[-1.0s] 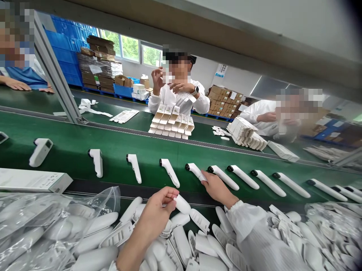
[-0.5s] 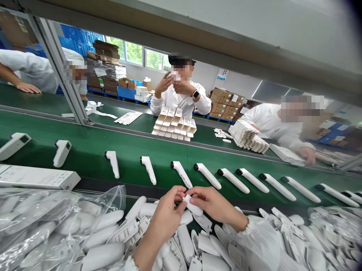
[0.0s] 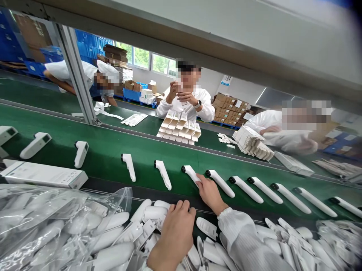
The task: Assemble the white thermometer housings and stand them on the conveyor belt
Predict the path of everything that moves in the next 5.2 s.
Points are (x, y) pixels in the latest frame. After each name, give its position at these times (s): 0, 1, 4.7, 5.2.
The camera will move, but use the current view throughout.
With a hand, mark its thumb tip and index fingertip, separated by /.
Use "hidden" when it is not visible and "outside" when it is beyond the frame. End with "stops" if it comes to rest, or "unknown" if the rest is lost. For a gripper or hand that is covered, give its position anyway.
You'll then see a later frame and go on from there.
white battery cover: (197, 180) (215, 187) hidden hidden
left hand: (186, 224)/(193, 220) (165, 193)/(167, 184) (171, 212)/(167, 196) (171, 214)/(169, 196)
right hand: (198, 180)/(196, 174) (189, 186)/(187, 178) unknown

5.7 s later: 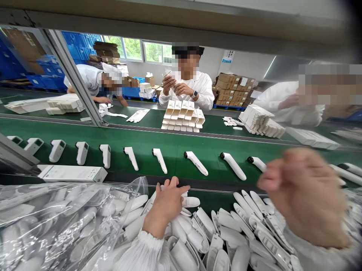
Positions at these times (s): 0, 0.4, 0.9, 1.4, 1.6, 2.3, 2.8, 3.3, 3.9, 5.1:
white battery cover: (183, 193) (187, 192) (224, 171) (222, 166) (235, 167) (235, 167) hidden hidden hidden hidden
white battery cover: hidden hidden (190, 184) (199, 187) (198, 186) (202, 167) (208, 163) (221, 169) hidden hidden
white battery cover: hidden hidden hidden hidden hidden (176, 195) (179, 189) (195, 168) (200, 167) hidden
left hand: (179, 198)/(190, 190) (179, 195)/(185, 193) (186, 179)/(185, 185) (192, 185)/(190, 187) (188, 186)/(188, 187) (176, 197)/(170, 186) (175, 186)/(181, 184) (183, 214)/(187, 197) (182, 186)/(186, 192) (179, 173)/(178, 164)

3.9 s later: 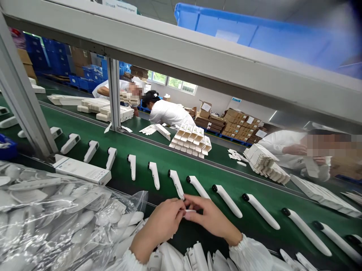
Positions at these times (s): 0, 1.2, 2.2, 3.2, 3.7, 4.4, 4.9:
white battery cover: hidden (181, 200) (192, 187) hidden hidden hidden hidden
white battery cover: hidden hidden hidden hidden hidden (221, 214) (217, 197)
left hand: (183, 210)/(185, 218) (183, 195)/(182, 186) outside unknown
right hand: (188, 207)/(184, 194) (184, 197)/(177, 192) (191, 190)/(193, 187) outside outside (223, 217)/(220, 208) (221, 204)/(217, 192)

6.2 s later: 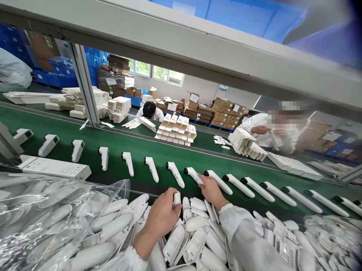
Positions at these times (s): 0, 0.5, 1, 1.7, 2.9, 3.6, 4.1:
white battery cover: (199, 181) (209, 185) hidden hidden hidden hidden hidden
white battery cover: (177, 199) (179, 195) (198, 185) hidden hidden hidden hidden
white battery cover: hidden hidden (171, 198) (180, 197) hidden hidden hidden
white battery cover: hidden hidden hidden hidden (177, 191) (189, 178) hidden
left hand: (177, 203)/(179, 196) (180, 199)/(180, 200) (174, 194)/(177, 195) (171, 198)/(179, 194) (166, 193)/(173, 190) (165, 211)/(170, 208) (176, 200)/(174, 191)
right hand: (201, 184)/(198, 174) (182, 195)/(178, 191) (199, 184)/(195, 178) (182, 195)/(177, 193) (176, 188)/(175, 185) (185, 180)/(185, 173) (177, 180)/(176, 179)

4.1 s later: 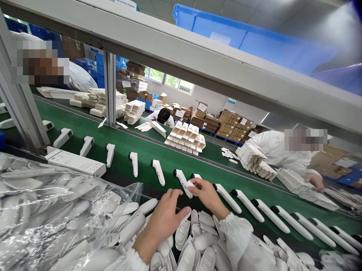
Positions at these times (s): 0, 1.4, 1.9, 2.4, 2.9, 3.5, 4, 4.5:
white battery cover: hidden (173, 200) (193, 190) (197, 188) (203, 190) hidden hidden hidden
white battery cover: hidden hidden hidden (184, 203) (180, 195) (191, 187) hidden hidden
white battery cover: hidden hidden hidden hidden hidden hidden (180, 197) (184, 190)
left hand: (188, 210)/(185, 201) (165, 196)/(170, 197) (178, 226)/(182, 221) (177, 199)/(181, 198) (181, 199)/(180, 197) (174, 231)/(184, 232) (180, 200)/(179, 197) unknown
right hand: (188, 189)/(186, 188) (177, 205)/(170, 201) (196, 192)/(193, 184) (201, 191)/(197, 181) (185, 193)/(180, 192) (194, 192)/(190, 181) (188, 193)/(186, 185) (185, 192)/(183, 183)

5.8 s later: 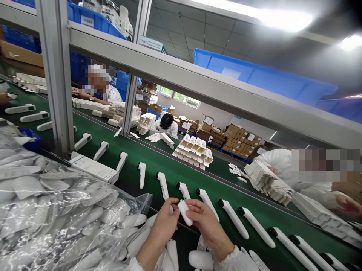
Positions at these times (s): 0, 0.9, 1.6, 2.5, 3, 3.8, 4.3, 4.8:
white battery cover: hidden (183, 199) (190, 202) hidden hidden hidden hidden hidden
white battery cover: hidden hidden hidden (180, 221) (190, 201) hidden hidden hidden
white battery cover: hidden hidden hidden hidden (168, 210) (201, 203) hidden hidden
white battery cover: hidden hidden hidden hidden hidden (172, 203) (178, 202) (197, 210)
left hand: (179, 211)/(179, 202) (176, 198)/(175, 197) (156, 228)/(167, 222) (181, 205)/(183, 205) (169, 202)/(169, 197) (169, 203)/(172, 199) (177, 209)/(179, 205) (166, 235)/(168, 223)
right hand: (186, 210)/(184, 203) (186, 207)/(184, 199) (193, 208)/(190, 194) (186, 208)/(178, 216) (194, 206)/(190, 195) (203, 207)/(202, 197) (211, 211)/(209, 201) (197, 211)/(192, 207)

